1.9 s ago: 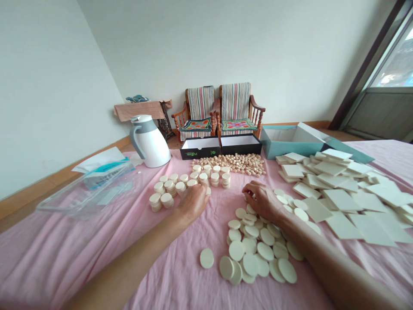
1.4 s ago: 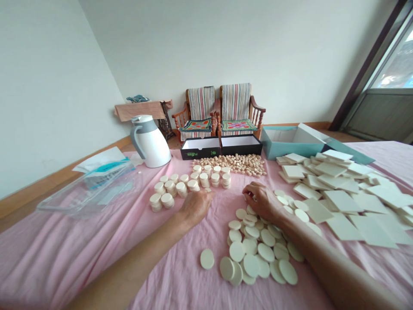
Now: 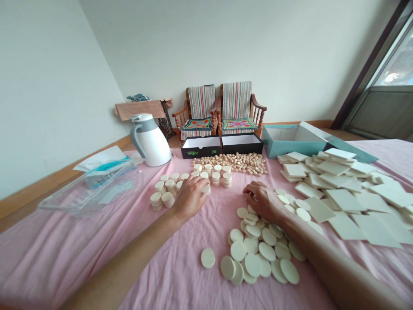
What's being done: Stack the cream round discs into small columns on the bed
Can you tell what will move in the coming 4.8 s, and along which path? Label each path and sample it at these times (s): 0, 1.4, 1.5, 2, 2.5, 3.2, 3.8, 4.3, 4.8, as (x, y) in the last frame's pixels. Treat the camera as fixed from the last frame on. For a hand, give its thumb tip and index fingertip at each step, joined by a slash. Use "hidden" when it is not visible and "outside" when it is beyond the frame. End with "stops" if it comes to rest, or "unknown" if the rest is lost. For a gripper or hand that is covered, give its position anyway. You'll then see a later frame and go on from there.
cream round disc: (208, 258) (208, 258) (208, 258) (208, 254) (205, 187) (206, 186) (206, 186) (206, 186) hidden
cream round disc: (227, 267) (227, 267) (227, 267) (227, 267) (227, 267) (228, 267) (226, 223) (218, 212) (204, 182)
left hand: (206, 192)/(212, 187) (213, 191)/(207, 184) (213, 191)/(209, 186) (208, 268)/(211, 252) (204, 192)/(211, 184) (228, 257)/(234, 234) (234, 235)/(239, 215) (219, 215)/(222, 208) (205, 187)/(206, 182)

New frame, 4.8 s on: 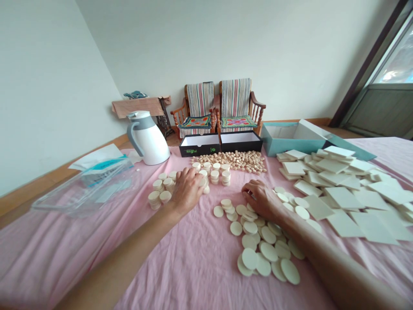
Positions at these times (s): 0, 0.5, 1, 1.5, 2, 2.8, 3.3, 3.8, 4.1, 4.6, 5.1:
left hand: (203, 186)/(205, 181) (227, 232)/(226, 211) (262, 266)/(269, 244) (222, 208)/(222, 200) (222, 217)/(225, 212) (219, 205)/(224, 191) (201, 203)/(211, 204) (201, 206)/(212, 209) (201, 205)/(208, 210) (199, 205)/(204, 210) (197, 204)/(200, 210)
right hand: (246, 192)/(243, 195) (240, 196)/(241, 190) (250, 196)/(250, 192) (246, 195)/(241, 194) (239, 207)/(227, 200) (235, 207)/(225, 199) (226, 203)/(224, 199) (222, 206)/(217, 204) (223, 211)/(217, 203) (226, 197)/(226, 194) (231, 201)/(226, 194)

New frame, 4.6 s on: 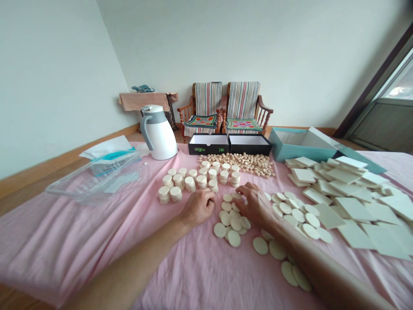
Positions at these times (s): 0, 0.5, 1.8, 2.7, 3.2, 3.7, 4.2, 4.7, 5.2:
left hand: (209, 202)/(214, 208) (207, 202)/(210, 208) (206, 197)/(213, 193) (200, 190)/(206, 185) (204, 197)/(210, 192) (205, 199)/(212, 192) (203, 195)/(211, 191) (202, 191)/(209, 185) (200, 187)/(205, 180)
right hand: (237, 198)/(236, 195) (241, 202)/(235, 195) (244, 200)/(235, 195) (222, 183)/(217, 181) (227, 193)/(219, 183) unknown

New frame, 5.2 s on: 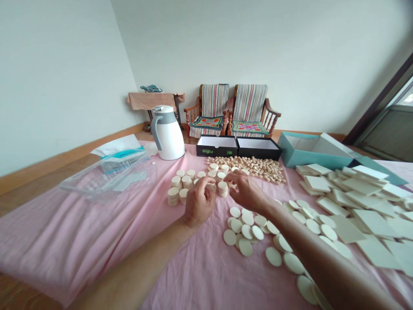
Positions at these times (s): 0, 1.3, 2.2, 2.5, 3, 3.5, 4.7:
left hand: (211, 190)/(215, 184) (205, 186)/(210, 177) (237, 227)/(234, 229) (232, 213)/(227, 221) (229, 211)/(224, 218) stops
right hand: (235, 191)/(224, 186) (225, 185)/(223, 183) (253, 218)/(242, 214) (259, 222)/(241, 221) (241, 197)/(239, 195) (241, 194)/(236, 193) (234, 193)/(231, 186)

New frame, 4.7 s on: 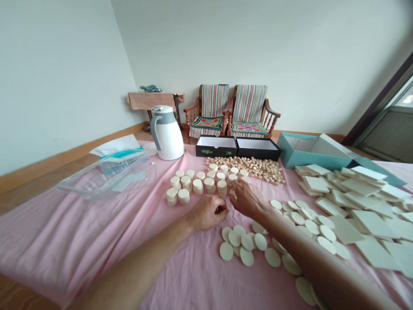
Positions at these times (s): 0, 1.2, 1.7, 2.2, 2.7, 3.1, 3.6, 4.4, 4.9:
cream round disc: (234, 238) (234, 238) (234, 238) (234, 238) (234, 238) (234, 238) (233, 235) (234, 192) (233, 192)
right hand: (233, 193)/(231, 186) (235, 198)/(232, 190) (245, 198)/(234, 191) (243, 200)/(231, 190) (237, 200)/(230, 190) (239, 203)/(233, 197) (239, 243)/(226, 231) (237, 195)/(234, 190) (238, 199)/(235, 190)

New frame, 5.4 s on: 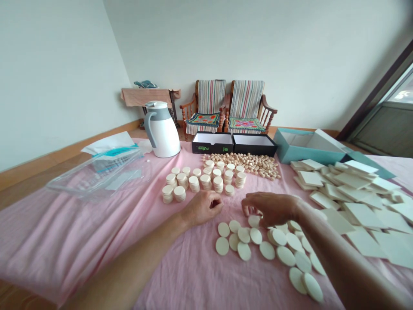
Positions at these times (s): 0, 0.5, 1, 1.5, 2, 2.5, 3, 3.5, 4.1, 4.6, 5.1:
cream round disc: (254, 220) (236, 202) (238, 204) (230, 186) (230, 187) (230, 187) hidden hidden hidden hidden hidden
cream round disc: (223, 229) (223, 229) (223, 229) (223, 229) (223, 229) (223, 220) (232, 184) (230, 185) (230, 185) hidden hidden
cream round disc: (235, 226) (235, 226) (235, 226) (235, 226) (235, 226) (235, 226) (235, 226) (235, 226) (232, 213) (233, 182) (230, 184)
right hand: (266, 222)/(249, 218) (242, 199)/(237, 199) (246, 207)/(235, 202) (235, 191)/(232, 186) (236, 231)/(221, 225) (232, 228)/(218, 216) (237, 189)/(232, 184) (237, 210)/(233, 207) (238, 221)/(228, 212) (235, 187)/(232, 182) (245, 217)/(236, 212)

